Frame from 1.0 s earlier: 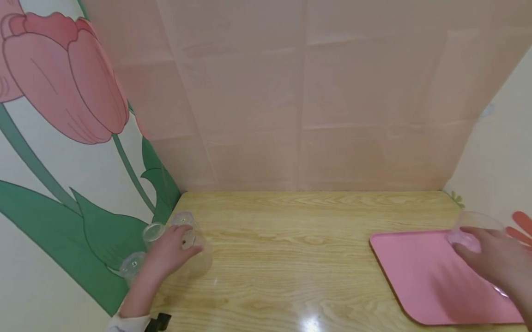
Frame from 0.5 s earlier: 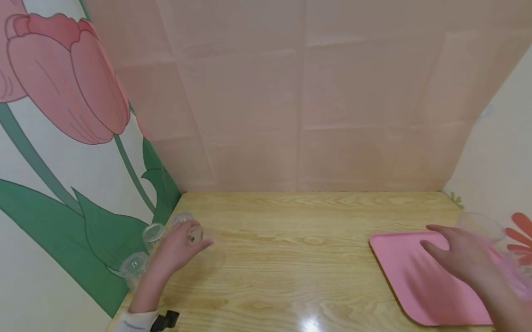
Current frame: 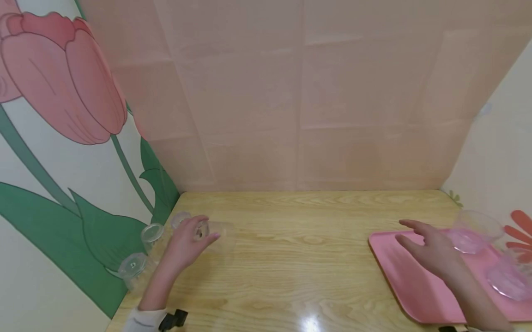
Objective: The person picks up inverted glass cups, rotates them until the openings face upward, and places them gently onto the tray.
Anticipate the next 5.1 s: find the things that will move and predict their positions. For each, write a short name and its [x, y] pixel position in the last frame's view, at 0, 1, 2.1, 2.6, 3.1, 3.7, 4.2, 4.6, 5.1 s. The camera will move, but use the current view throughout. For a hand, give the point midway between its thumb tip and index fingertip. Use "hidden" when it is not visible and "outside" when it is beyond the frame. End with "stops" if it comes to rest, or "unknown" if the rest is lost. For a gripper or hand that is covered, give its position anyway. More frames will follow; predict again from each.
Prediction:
clear glass tumbler: [214, 240] [234, 234] [260, 230] [271, 230] [285, 232] [293, 233] stops
left hand: [223, 226] [242, 225] [264, 222] [275, 224] [288, 226] [294, 225] stops
right hand: [408, 230] [373, 231] [348, 225] [335, 227] [326, 227] [317, 226] stops

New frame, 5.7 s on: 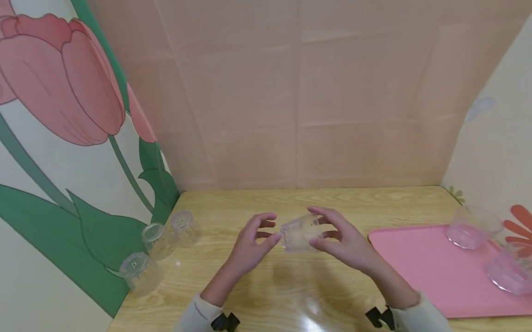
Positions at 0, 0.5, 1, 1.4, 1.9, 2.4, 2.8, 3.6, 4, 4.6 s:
clear glass tumbler: [302, 233] [311, 235] [328, 236] [348, 237] [367, 236] [383, 236] [399, 235] [420, 236] [426, 236] [430, 235]
left hand: [289, 225] [282, 226] [270, 226] [254, 226] [238, 223] [226, 218] [215, 215] [204, 209] stops
right hand: [319, 225] [325, 226] [341, 227] [358, 226] [375, 227] [393, 227] [409, 225] [427, 224] [433, 222] [437, 222]

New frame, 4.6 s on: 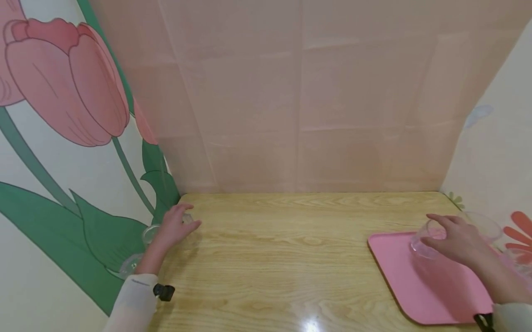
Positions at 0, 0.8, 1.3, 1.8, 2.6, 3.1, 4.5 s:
left hand: [205, 214] [204, 215] [203, 218] stops

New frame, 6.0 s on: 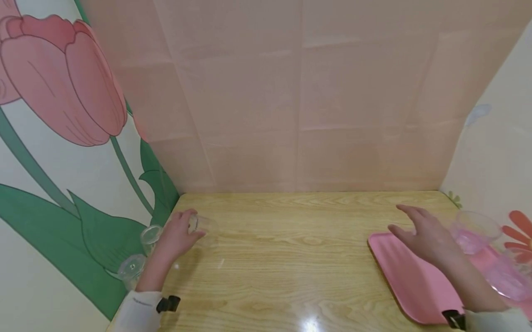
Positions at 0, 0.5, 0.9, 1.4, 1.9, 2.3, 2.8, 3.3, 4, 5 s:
clear faceted glass tumbler: [203, 230] [209, 227] [217, 227] [227, 227] [238, 227] [248, 227] [260, 227] [270, 228] [286, 231] [294, 232]
left hand: [209, 222] [216, 220] [222, 221] [233, 221] [242, 221] [252, 221] [262, 220] [271, 222] [285, 225] [293, 225]
right hand: [402, 216] [391, 217] [383, 219] [369, 221] [359, 220] [347, 222] [332, 223] [322, 224] [313, 225] [313, 224]

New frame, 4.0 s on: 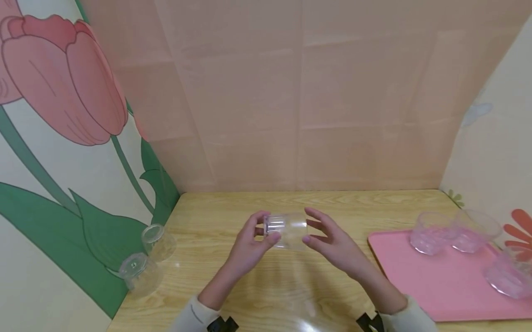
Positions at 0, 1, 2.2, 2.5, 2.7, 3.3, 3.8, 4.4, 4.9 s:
clear faceted glass tumbler: [286, 230] [294, 231] [294, 231] [296, 231] [298, 232] [304, 234] [312, 237] [328, 238] [342, 240]
left hand: [285, 224] [293, 223] [294, 226] [294, 228] [292, 227] [286, 227] [279, 228] [268, 230] [257, 232]
right hand: [313, 224] [313, 222] [314, 224] [315, 225] [316, 224] [321, 226] [328, 228] [342, 230] [357, 232]

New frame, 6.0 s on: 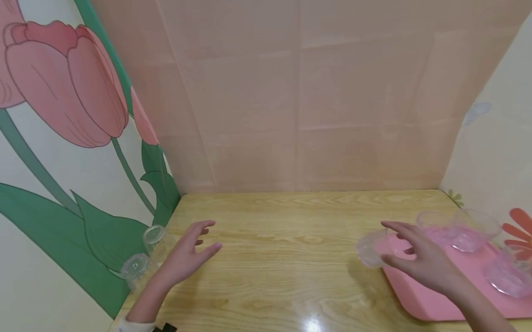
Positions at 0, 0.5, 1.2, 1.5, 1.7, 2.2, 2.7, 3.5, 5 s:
clear faceted glass tumbler: [376, 247] [387, 252] [406, 257] [413, 260] [417, 263] [428, 267] [439, 271] [449, 272] [459, 275]
left hand: [229, 233] [217, 235] [198, 234] [189, 233] [185, 233] [174, 235] [165, 239] [158, 243] [159, 249]
right hand: [391, 239] [402, 241] [420, 246] [426, 247] [431, 248] [442, 250] [452, 252] [461, 256] [467, 259]

